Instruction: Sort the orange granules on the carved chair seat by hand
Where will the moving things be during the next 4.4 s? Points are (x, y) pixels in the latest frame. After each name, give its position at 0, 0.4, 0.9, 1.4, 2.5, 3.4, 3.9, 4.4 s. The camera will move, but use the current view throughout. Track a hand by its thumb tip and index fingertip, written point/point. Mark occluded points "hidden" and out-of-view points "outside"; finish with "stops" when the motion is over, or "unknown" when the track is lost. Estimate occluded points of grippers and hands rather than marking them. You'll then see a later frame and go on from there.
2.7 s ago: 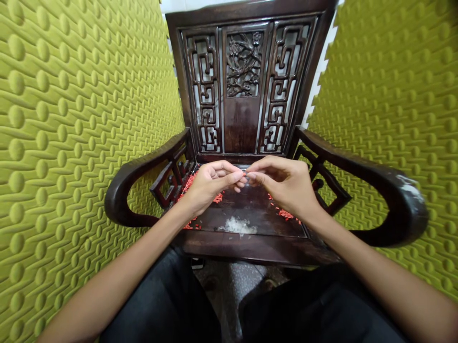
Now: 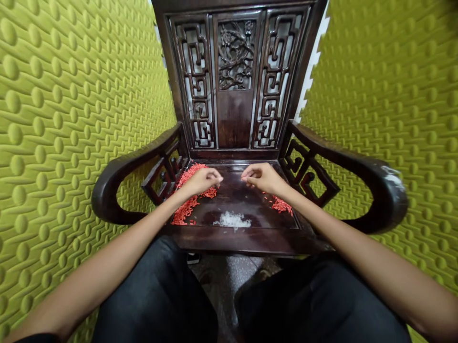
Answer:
left hand: (223, 180)/(220, 183) (214, 199)/(212, 196) (216, 198)/(213, 195) (218, 195)/(215, 195) (214, 187)/(219, 186) (230, 169)/(228, 161) (231, 161)/(232, 154) (235, 163)/(236, 165)
right hand: (240, 181)/(242, 180) (266, 185)/(268, 182) (253, 194)/(247, 192) (237, 219)/(232, 219) (226, 209)/(228, 210) (231, 186)/(232, 184) (236, 165)/(242, 165) (237, 165)/(242, 166)

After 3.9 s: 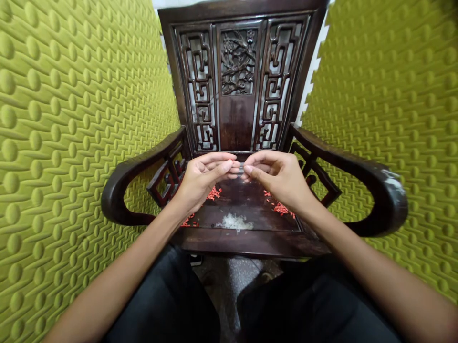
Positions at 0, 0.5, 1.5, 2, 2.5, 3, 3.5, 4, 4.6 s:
small orange granule: (233, 163) (238, 168) (242, 172) stops
left hand: (235, 165)/(236, 159) (239, 168)/(240, 169) (244, 171)/(242, 174) (244, 174)/(241, 175) (243, 170)/(241, 175) (244, 171)/(244, 177) (244, 170)/(245, 175) (246, 174)/(247, 180) (245, 171)/(244, 179)
right hand: (240, 170)/(245, 169) (241, 170)/(246, 171) (247, 174)/(245, 175) (248, 175)/(245, 177) (247, 171)/(246, 174) (246, 175)/(245, 177) (247, 171)/(246, 169) (245, 175)/(245, 173) (245, 178)/(244, 171)

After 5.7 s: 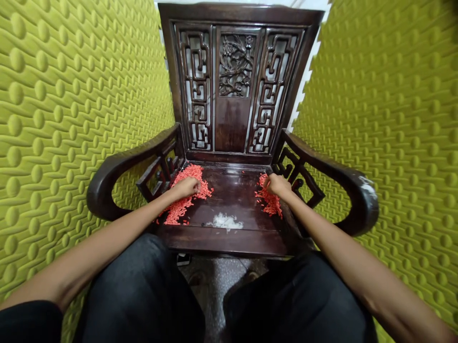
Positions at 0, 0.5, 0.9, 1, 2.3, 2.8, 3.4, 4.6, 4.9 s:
small orange granule: hidden hidden (220, 171) (223, 170) (227, 178) (230, 177) (229, 177) (233, 176) (233, 176)
left hand: (204, 191)/(199, 191) (205, 186)/(206, 187) (220, 170)/(219, 173) (225, 169)/(223, 172) (230, 177)/(228, 181) (231, 176)/(230, 181) (230, 176)/(228, 181) (231, 174)/(233, 180) (232, 175)/(233, 181)
right hand: (268, 190)/(264, 188) (226, 225)/(223, 218) (234, 214)/(226, 218) (234, 213)/(227, 217) (228, 180)/(233, 186) (232, 175)/(239, 182) (232, 179)/(234, 176) (235, 175)/(238, 174) (235, 176)/(236, 175)

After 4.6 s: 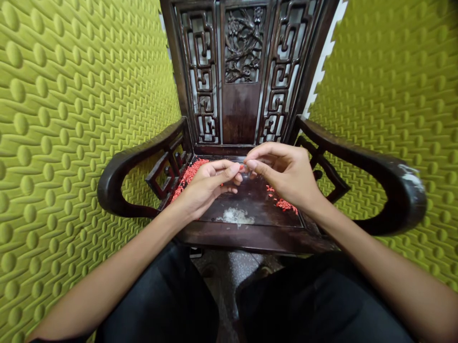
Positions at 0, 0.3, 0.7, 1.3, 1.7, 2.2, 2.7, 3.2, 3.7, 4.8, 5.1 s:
left hand: (240, 166)/(243, 173) (241, 167)/(243, 174) (241, 165)/(241, 170) (245, 165)/(241, 171) (247, 167)/(241, 171) (248, 169)/(244, 172) (245, 165)/(241, 172) (245, 167)/(242, 172) (246, 169)/(242, 171) (248, 170)/(242, 172) (250, 172)/(245, 176)
right hand: (245, 167)/(247, 165) (244, 168)/(246, 167) (242, 170)/(242, 162) (242, 171)/(245, 166) (242, 173)/(247, 171) (242, 175)/(250, 176) (245, 170)/(247, 166) (246, 170)/(248, 169) (250, 169)/(246, 173) (245, 172)/(249, 175) (246, 173)/(251, 177)

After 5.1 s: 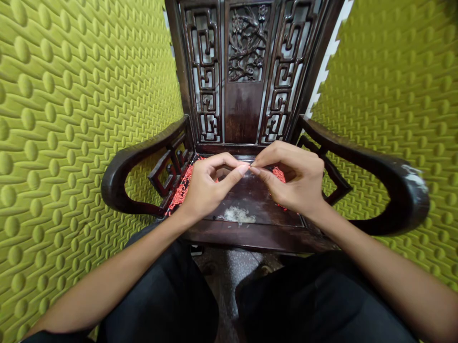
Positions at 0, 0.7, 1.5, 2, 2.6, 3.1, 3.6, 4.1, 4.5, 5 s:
small orange granule: (250, 166) (240, 159) (233, 164) hidden hidden hidden hidden hidden hidden hidden
left hand: (254, 170)/(248, 173) (245, 160)/(242, 165) (236, 162)/(236, 173) (213, 173)/(211, 172) (208, 190)/(206, 187) (215, 187)/(212, 187) (246, 161)/(239, 165) (236, 177)/(237, 182) (244, 176)/(243, 179) (243, 156)/(242, 158)
right hand: (251, 170)/(255, 175) (246, 166)/(248, 156) (235, 164)/(237, 166) (260, 183)/(262, 180) (250, 191)/(250, 187) (233, 210)/(231, 211) (237, 205)/(230, 208) (242, 201)/(236, 204) (242, 187)/(239, 190) (242, 160)/(244, 157)

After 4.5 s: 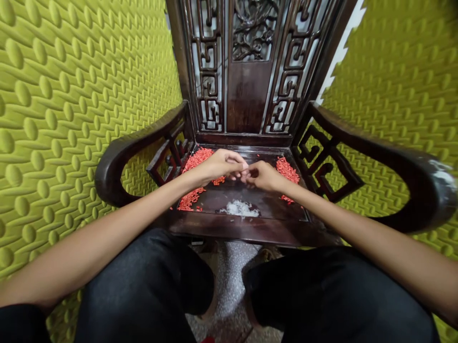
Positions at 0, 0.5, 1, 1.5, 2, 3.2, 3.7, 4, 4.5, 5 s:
small orange granule: hidden (249, 146) (249, 138) (252, 138) (251, 141) (254, 140) stops
left hand: (250, 170)/(248, 173) (251, 148)/(248, 150) (251, 137)/(251, 144) (256, 139)/(253, 149) (254, 143)/(251, 150) (259, 136)/(250, 150) (262, 135)/(251, 148) stops
right hand: (246, 180)/(243, 183) (249, 153)/(250, 150) (257, 139)/(259, 140) (255, 141)/(255, 138) (261, 146)/(250, 141) (257, 142)/(256, 142) (255, 139)/(258, 138) (256, 140)/(258, 140) (254, 143)/(259, 144) (256, 141)/(259, 147)

